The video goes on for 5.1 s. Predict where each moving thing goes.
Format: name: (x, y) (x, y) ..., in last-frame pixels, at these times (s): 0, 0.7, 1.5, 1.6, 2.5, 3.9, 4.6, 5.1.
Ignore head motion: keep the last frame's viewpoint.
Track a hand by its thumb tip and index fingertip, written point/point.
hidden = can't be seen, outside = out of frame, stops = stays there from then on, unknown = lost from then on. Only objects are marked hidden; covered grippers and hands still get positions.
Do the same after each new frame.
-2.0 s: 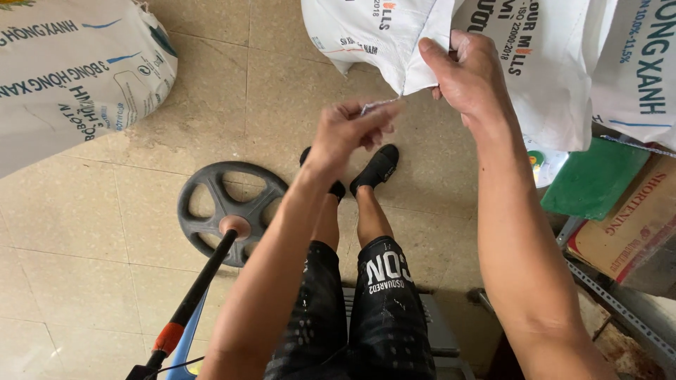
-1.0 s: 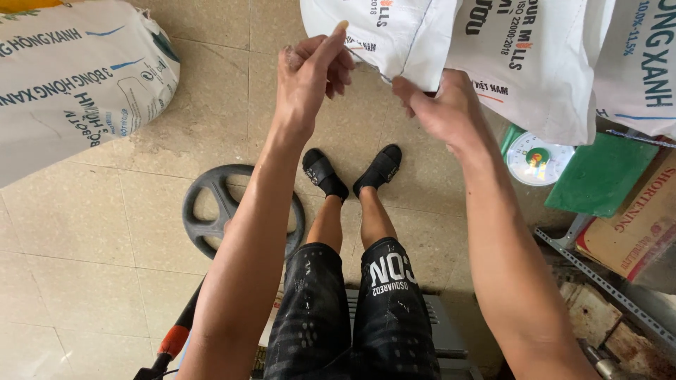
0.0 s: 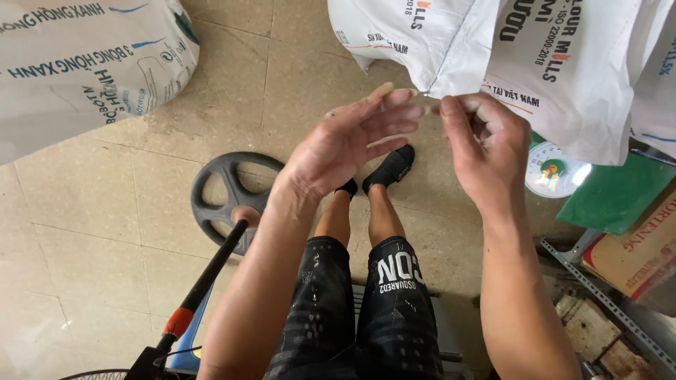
blue and white stitching thread: (425, 96) (419, 102) (414, 97) (414, 97) (418, 95) (411, 92) (409, 92) (421, 101)
left hand: (373, 96)/(408, 95) (398, 100)/(435, 88) (393, 102)/(425, 86) (393, 102)/(424, 87) (413, 124)/(414, 103) (405, 122)/(407, 98) (410, 125)/(411, 103) (409, 107)/(416, 95)
right hand: (445, 104)/(439, 119) (419, 118)/(423, 106) (419, 110)/(422, 100) (419, 109)/(423, 102) (428, 107)/(428, 106) (424, 103)/(422, 99) (423, 102)/(421, 101) (426, 105)/(428, 109)

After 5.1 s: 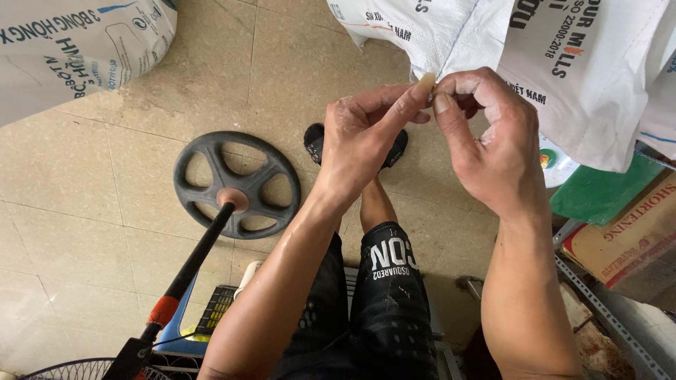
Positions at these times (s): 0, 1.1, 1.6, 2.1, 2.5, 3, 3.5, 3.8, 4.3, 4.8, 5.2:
white flour sack with orange print: (420, 27) (424, 30) (423, 30) (423, 30) (425, 29) (429, 29) (431, 31) (432, 32) (432, 35) stops
blue and white stitching thread: (431, 93) (419, 84) (415, 79) (415, 81) (417, 80) (424, 81) (425, 84) stops
left hand: (418, 98)/(426, 85) (430, 102)/(432, 105) (418, 96)/(428, 95) (420, 99)/(432, 97) (421, 98)/(433, 96) (429, 111)/(427, 93) (427, 114)/(425, 96) (426, 117)/(424, 96) stops
right hand: (437, 98)/(438, 102) (442, 96)/(451, 94) (440, 105)/(444, 102) (446, 98)/(447, 87) (449, 99)/(449, 94) (449, 101)/(450, 98) (447, 103)/(448, 103) (447, 104)/(447, 102) (447, 105)/(447, 104) (446, 105)/(445, 108) (442, 103)/(445, 110)

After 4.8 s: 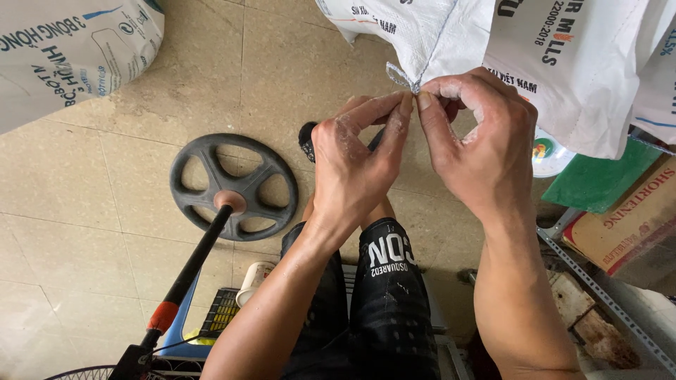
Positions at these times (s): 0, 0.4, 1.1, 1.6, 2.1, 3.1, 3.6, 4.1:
blue and white stitching thread: (406, 79) (405, 79) (408, 80) (410, 77) (411, 78) (412, 80) (419, 76) (421, 89)
left hand: (405, 110)/(402, 93) (406, 112)/(403, 92) (407, 108)/(403, 93) (407, 115)/(405, 93) (404, 108)/(406, 99) (396, 104)/(405, 100) (411, 106)/(412, 81) (404, 84)/(417, 78)

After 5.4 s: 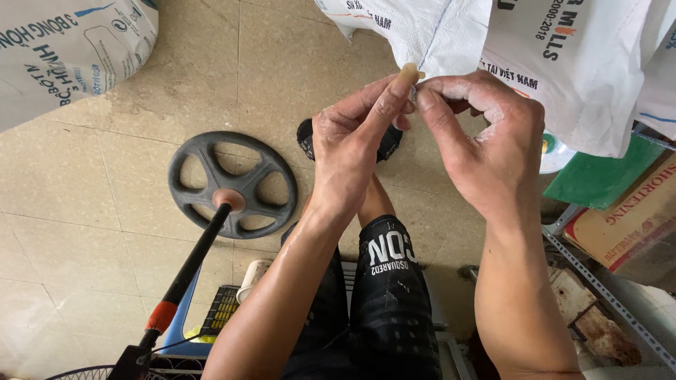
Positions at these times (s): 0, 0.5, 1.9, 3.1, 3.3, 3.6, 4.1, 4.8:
blue and white stitching thread: (414, 92) (413, 79) (411, 94) (407, 85) (404, 86) (406, 86) (409, 87) (403, 84)
left hand: (400, 95)/(410, 74) (410, 111)/(412, 84) (393, 97)/(405, 78) (387, 95)/(397, 75) (387, 95)/(398, 76) (390, 95)/(401, 77) (388, 96)/(402, 83) (399, 120)/(397, 94)

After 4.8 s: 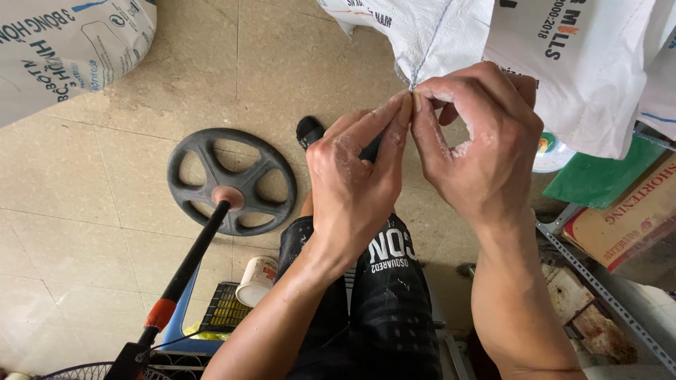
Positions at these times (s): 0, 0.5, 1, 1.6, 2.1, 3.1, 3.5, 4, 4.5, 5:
left hand: (404, 119)/(402, 92) (398, 117)/(398, 96) (403, 116)/(398, 93) (399, 117)/(396, 95) (401, 115)/(398, 94) (401, 128)/(396, 111) (403, 126)/(402, 99) (394, 127)/(393, 106) (400, 124)/(394, 100) (398, 127)/(393, 99)

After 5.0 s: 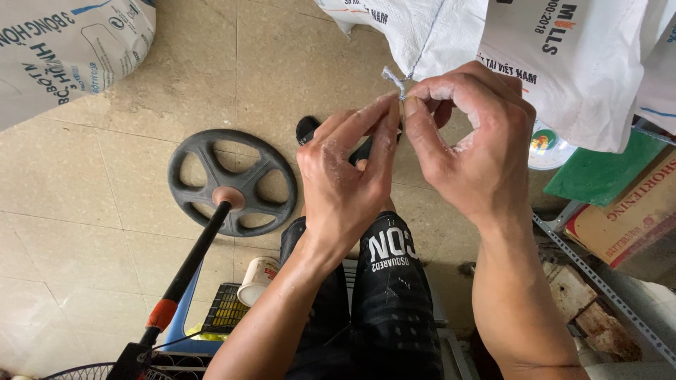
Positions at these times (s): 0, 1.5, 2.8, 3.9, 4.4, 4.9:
white flour sack with orange print: (407, 23) (408, 18) (416, 4) outside outside outside
blue and white stitching thread: (398, 84) (403, 101) (408, 91) hidden hidden hidden
left hand: (394, 123)/(389, 94) (389, 135)/(404, 120) (383, 121)/(394, 134) outside outside outside
right hand: (414, 103)/(416, 102) (436, 115)/(432, 114) (455, 108)/(446, 107) outside outside outside

